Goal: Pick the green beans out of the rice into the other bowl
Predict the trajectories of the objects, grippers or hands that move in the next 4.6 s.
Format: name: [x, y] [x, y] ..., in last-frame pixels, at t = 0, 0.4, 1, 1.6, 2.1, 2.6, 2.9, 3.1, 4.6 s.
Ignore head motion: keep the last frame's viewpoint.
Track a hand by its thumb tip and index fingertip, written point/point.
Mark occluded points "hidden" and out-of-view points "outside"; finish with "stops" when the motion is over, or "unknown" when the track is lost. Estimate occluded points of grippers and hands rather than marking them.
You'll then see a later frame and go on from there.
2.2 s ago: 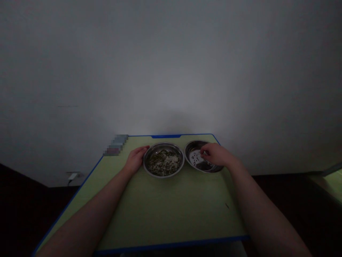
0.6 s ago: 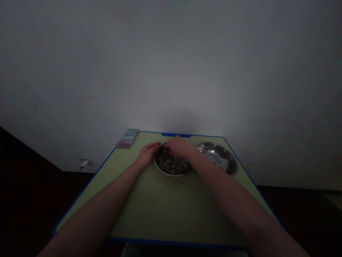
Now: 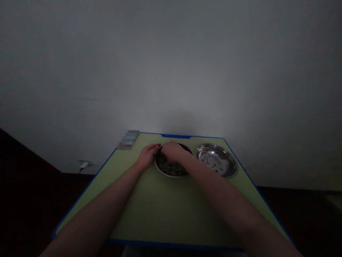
small green bean: hidden [165, 152] [186, 149] [211, 156] hidden hidden hidden hidden hidden
right hand: [167, 156]/[165, 156] [169, 154]/[166, 154] [188, 151]/[185, 151] [211, 156]/[213, 158] [210, 157]/[210, 158] [178, 153]/[176, 153] [167, 152]/[168, 151] [167, 154]/[167, 152] [207, 158]/[207, 158]

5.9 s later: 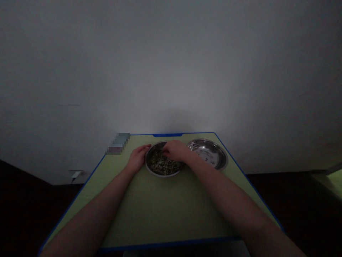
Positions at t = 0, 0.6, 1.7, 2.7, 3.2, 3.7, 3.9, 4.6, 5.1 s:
small green bean: hidden [156, 151] [195, 153] hidden hidden hidden hidden hidden hidden
small green bean: hidden hidden hidden hidden hidden [158, 151] [162, 151] [170, 151] [174, 148]
right hand: [165, 154]/[164, 153] [156, 153]/[158, 152] [196, 154]/[196, 154] [177, 153]/[175, 153] [158, 155]/[157, 155] [162, 154]/[160, 155] [165, 153]/[163, 152] [170, 153]/[171, 152] [173, 149]/[176, 152]

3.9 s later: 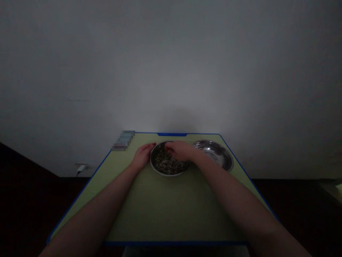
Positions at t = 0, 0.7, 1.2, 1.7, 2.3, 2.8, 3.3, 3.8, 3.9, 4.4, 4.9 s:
small green bean: [166, 150] [174, 150] [178, 147] [205, 149] hidden hidden hidden hidden hidden hidden hidden
small green bean: hidden hidden hidden hidden hidden hidden hidden [162, 148] [163, 148] [192, 150] [208, 153]
right hand: [169, 152]/[168, 152] [175, 152]/[175, 152] [178, 148]/[180, 152] [206, 149]/[205, 151] [210, 147]/[210, 152] [172, 153]/[170, 151] [165, 153]/[163, 151] [165, 152]/[163, 152] [167, 150]/[165, 151] [193, 153]/[192, 153] [207, 153]/[208, 154]

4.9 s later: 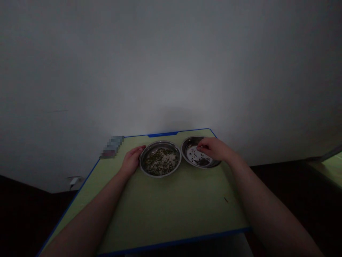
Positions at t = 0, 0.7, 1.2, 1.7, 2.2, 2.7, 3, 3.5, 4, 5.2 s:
small green bean: hidden hidden hidden [153, 147] [174, 144] [197, 148] hidden hidden hidden hidden
right hand: [197, 148]/[198, 150] [165, 151]/[162, 150] [156, 155]/[155, 156] [156, 150]/[155, 151] [175, 145]/[177, 150] [197, 148]/[198, 149] [198, 147]/[202, 152] [196, 146]/[197, 149] [156, 155]/[154, 155] [179, 148]/[178, 148]

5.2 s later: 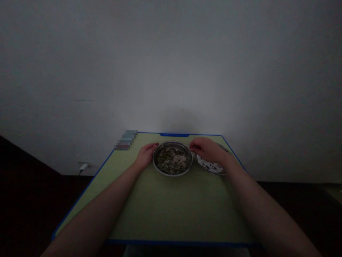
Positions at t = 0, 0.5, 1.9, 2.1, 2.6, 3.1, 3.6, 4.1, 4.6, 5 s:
small green bean: [191, 148] [213, 151] hidden hidden hidden hidden hidden hidden hidden hidden
small green bean: hidden hidden hidden hidden [162, 149] [165, 146] [192, 148] [209, 153] hidden hidden
right hand: [193, 150]/[191, 151] [213, 152]/[215, 155] [166, 156]/[162, 156] [166, 157]/[164, 156] [164, 153]/[164, 154] [167, 150]/[166, 150] [193, 149]/[193, 151] [209, 152]/[212, 157] [212, 151]/[214, 156] [199, 153]/[197, 154]

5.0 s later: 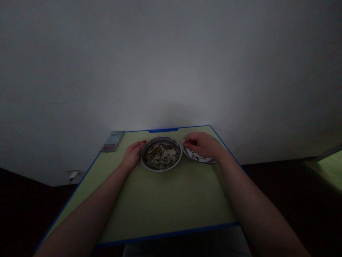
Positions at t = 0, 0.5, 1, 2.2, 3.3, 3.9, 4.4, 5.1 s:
small green bean: hidden hidden hidden hidden hidden hidden [151, 148] [190, 143]
right hand: [186, 145]/[185, 146] [156, 150]/[154, 151] [155, 152]/[154, 152] [173, 149]/[165, 143] [180, 147]/[177, 144] [153, 152]/[151, 153] [152, 149]/[154, 150] [192, 144]/[191, 144]

